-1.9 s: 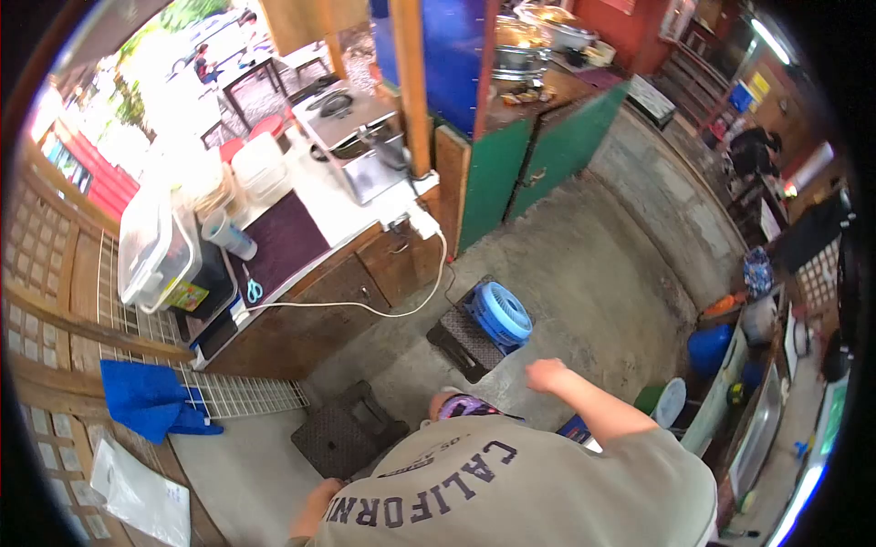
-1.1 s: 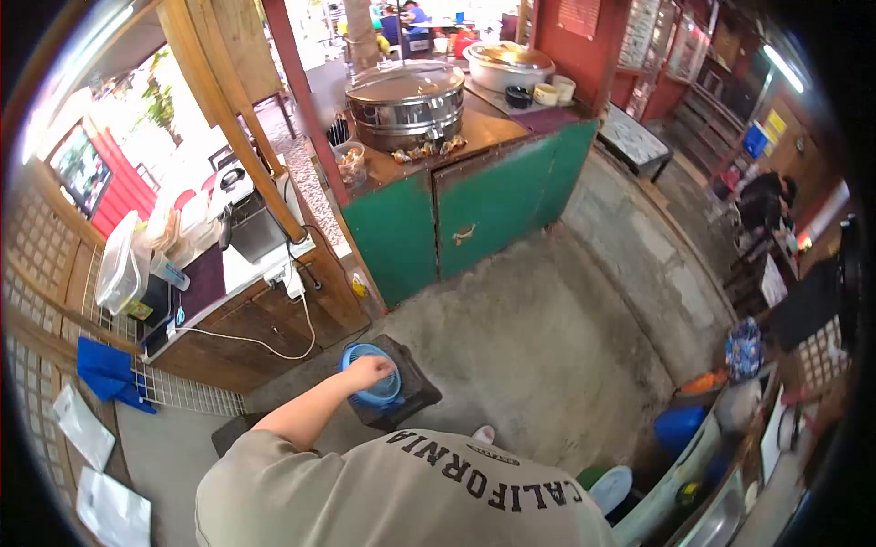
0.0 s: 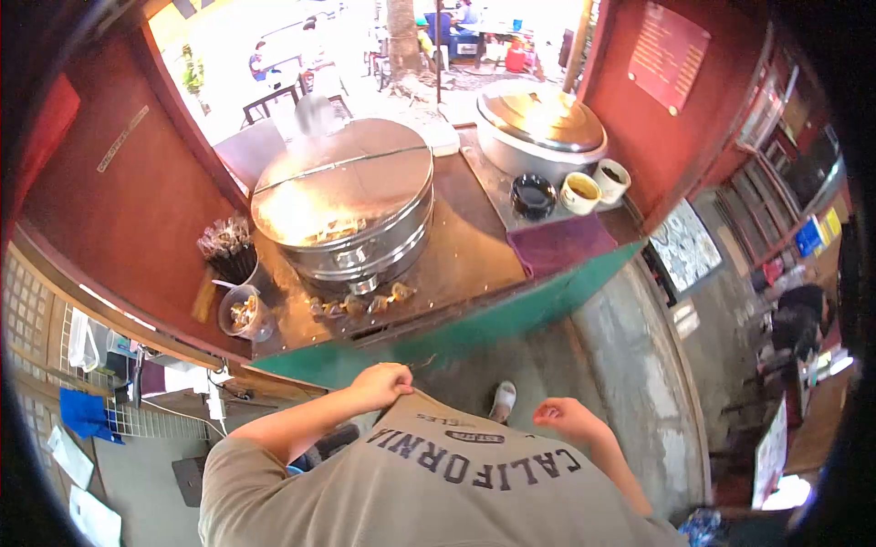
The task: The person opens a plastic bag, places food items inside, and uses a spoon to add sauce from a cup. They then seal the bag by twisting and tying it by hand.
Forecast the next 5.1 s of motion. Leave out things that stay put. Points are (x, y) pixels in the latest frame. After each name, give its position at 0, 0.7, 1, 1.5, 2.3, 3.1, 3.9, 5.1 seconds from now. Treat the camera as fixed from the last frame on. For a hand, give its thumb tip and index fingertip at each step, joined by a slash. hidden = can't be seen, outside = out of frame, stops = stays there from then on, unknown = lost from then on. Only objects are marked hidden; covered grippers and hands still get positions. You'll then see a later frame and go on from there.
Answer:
yellow sauce cup: (580, 193) (580, 193) (580, 193) (580, 193) (580, 193) (579, 190) (554, 220) (564, 201)
left hand: (411, 390)/(405, 385) (465, 284)/(464, 285) (452, 289)/(450, 287) (413, 333)/(413, 331) (489, 240)/(491, 236) (469, 270)/(469, 266) (487, 216)/(481, 216) (495, 214)/(486, 208)
right hand: (536, 421)/(537, 418) (605, 14)/(604, 4) unknown

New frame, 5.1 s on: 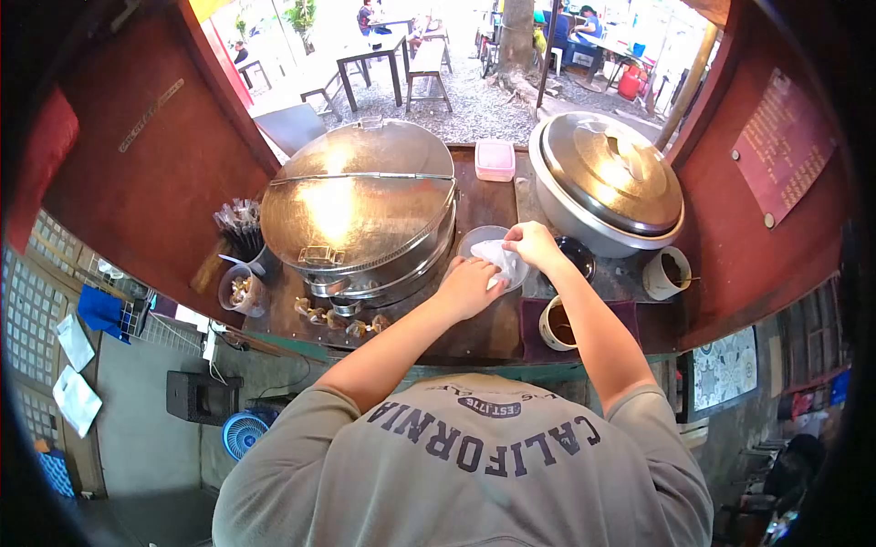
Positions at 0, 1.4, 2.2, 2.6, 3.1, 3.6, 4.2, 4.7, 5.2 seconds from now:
clear plastic tub of bags: (493, 256) (488, 259) (488, 259) (488, 259) (488, 259) (491, 242) stops
small clear plastic bag: (501, 263) (499, 296) (450, 311) (460, 311) (469, 336) (454, 352) (457, 327) (472, 324) (466, 328)
left hand: (500, 284)/(496, 271) (468, 305)/(456, 282) (455, 334)/(450, 309) (429, 309)/(427, 290) (434, 323)/(447, 307) (426, 346)/(425, 339) (430, 331)/(431, 315) (456, 336)/(457, 316) (437, 326)/(439, 311)
right hand: (504, 246)/(507, 242) (534, 286)/(543, 248) (460, 337)/(466, 317) (490, 319)/(495, 304) (497, 312)/(487, 324) (494, 271)/(486, 272) (489, 340)/(481, 334) (484, 325)/(498, 323) (497, 325)/(490, 320)

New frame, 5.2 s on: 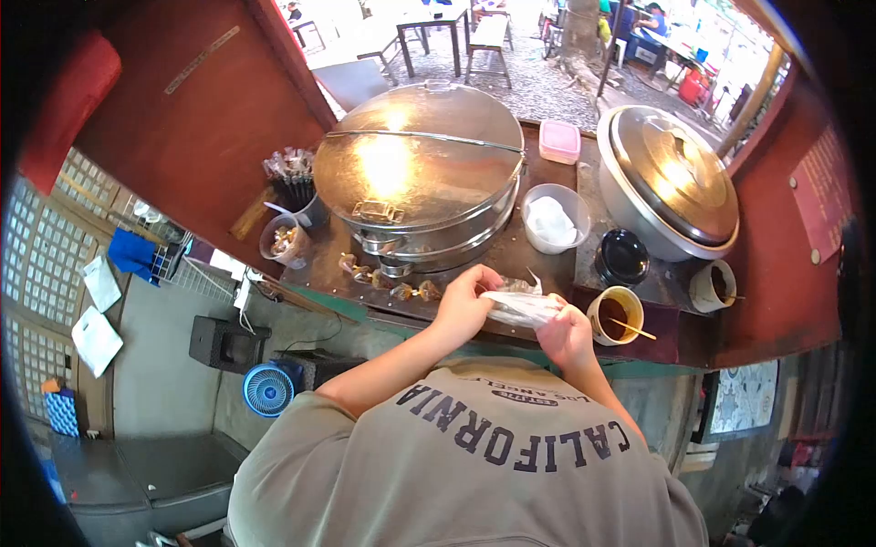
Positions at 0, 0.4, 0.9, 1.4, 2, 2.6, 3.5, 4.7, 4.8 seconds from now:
small clear plastic bag: (520, 306) (508, 304) (516, 299) (529, 303) (526, 288) (513, 333) (532, 317) (532, 297) (533, 297)
left hand: (490, 300)/(495, 286) (494, 290)/(493, 274) (475, 291)/(490, 270) (508, 309)/(510, 289) (488, 301)/(504, 293) (521, 293)/(529, 289) (519, 303)/(523, 296) (531, 298)/(543, 282) (531, 295)/(542, 281)
right hand: (553, 308)/(547, 302) (520, 307)/(540, 286) (548, 304)/(555, 292) (547, 307)/(562, 301) (546, 304)/(543, 292) (535, 324)/(533, 316) (535, 319)/(543, 294) (552, 279)/(538, 271) (548, 276)/(539, 263)

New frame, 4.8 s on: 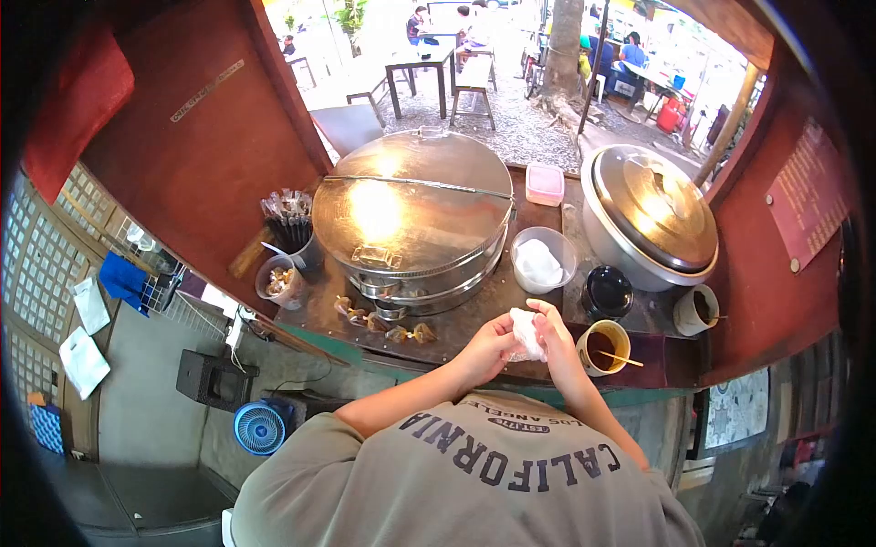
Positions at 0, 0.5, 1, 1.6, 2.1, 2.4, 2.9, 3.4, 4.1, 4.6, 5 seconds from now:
small clear plastic bag: (526, 335) (524, 303) (519, 313) (506, 333) (488, 334) (481, 337) (494, 346) (531, 346) (565, 360) stops
left hand: (524, 333)/(533, 320) (526, 301)/(525, 284) (522, 304)/(526, 293) (512, 317)/(531, 313) (494, 320)/(514, 317) (488, 323)/(511, 323) (497, 329)/(521, 331) (529, 336)/(548, 326) (567, 352)/(577, 340) stops
right hand: (540, 315)/(531, 303) (502, 382)/(507, 356) (511, 368)/(510, 348) (515, 346)/(530, 324) (485, 360)/(511, 327) (479, 359)/(506, 332) (535, 339)/(543, 323) (618, 378)/(642, 367) (637, 357)/(640, 355) (644, 356)/(639, 359) (650, 351)/(638, 356)

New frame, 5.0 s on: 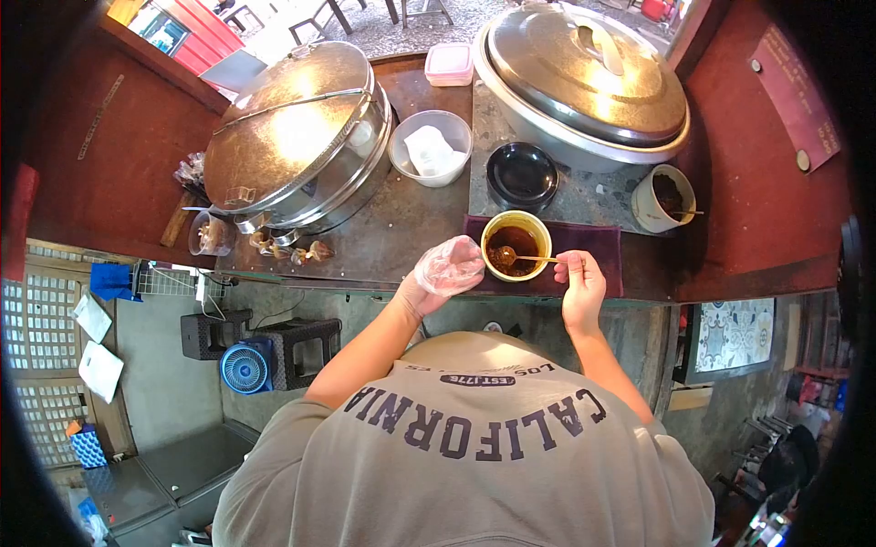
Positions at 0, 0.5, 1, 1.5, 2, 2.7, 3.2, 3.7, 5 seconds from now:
small yellow spoon: (528, 257) (529, 250) (533, 247) (471, 272) (473, 273) (535, 249) (520, 252) (533, 253) (499, 257)
right hand: (575, 253)/(559, 259) (584, 246)/(567, 249) (587, 247)/(572, 250) (488, 294)/(488, 286) (496, 300)/(497, 294) (582, 257)/(569, 256) (559, 254)/(547, 257) (580, 259)/(567, 259) (558, 260)/(541, 261)

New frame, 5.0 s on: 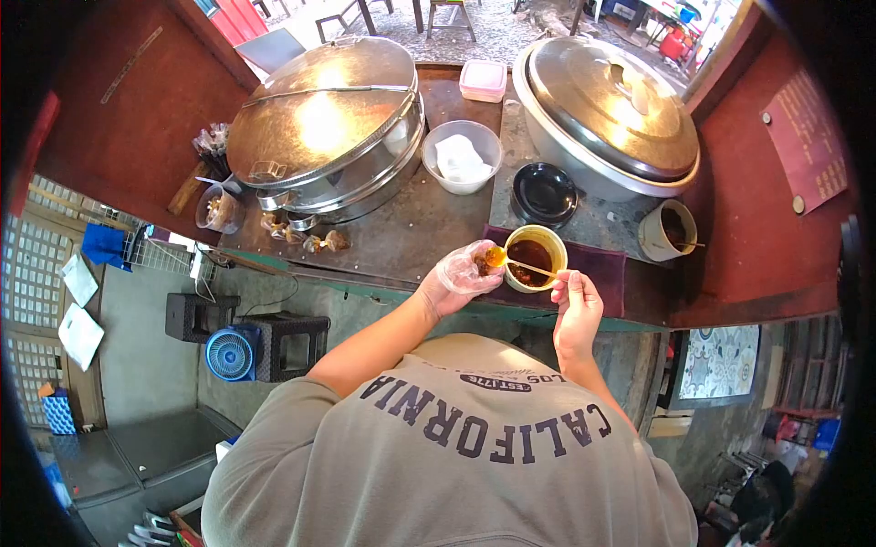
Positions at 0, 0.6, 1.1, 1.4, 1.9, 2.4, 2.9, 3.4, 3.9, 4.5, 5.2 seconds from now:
small yellow spoon: (523, 265) (554, 262) (541, 265) (548, 266) (518, 266) (524, 264) (552, 261) (542, 263) (549, 262) (514, 268) (558, 268)
right hand: (577, 273)/(561, 273) (581, 272)/(573, 271) (579, 272)/(568, 271) (590, 279)/(579, 277) (559, 280)/(547, 280) (571, 275)/(556, 274) (584, 273)/(575, 273) (583, 275)/(571, 273) (594, 277)/(583, 274) (549, 287)/(542, 283) (573, 274)/(576, 265)

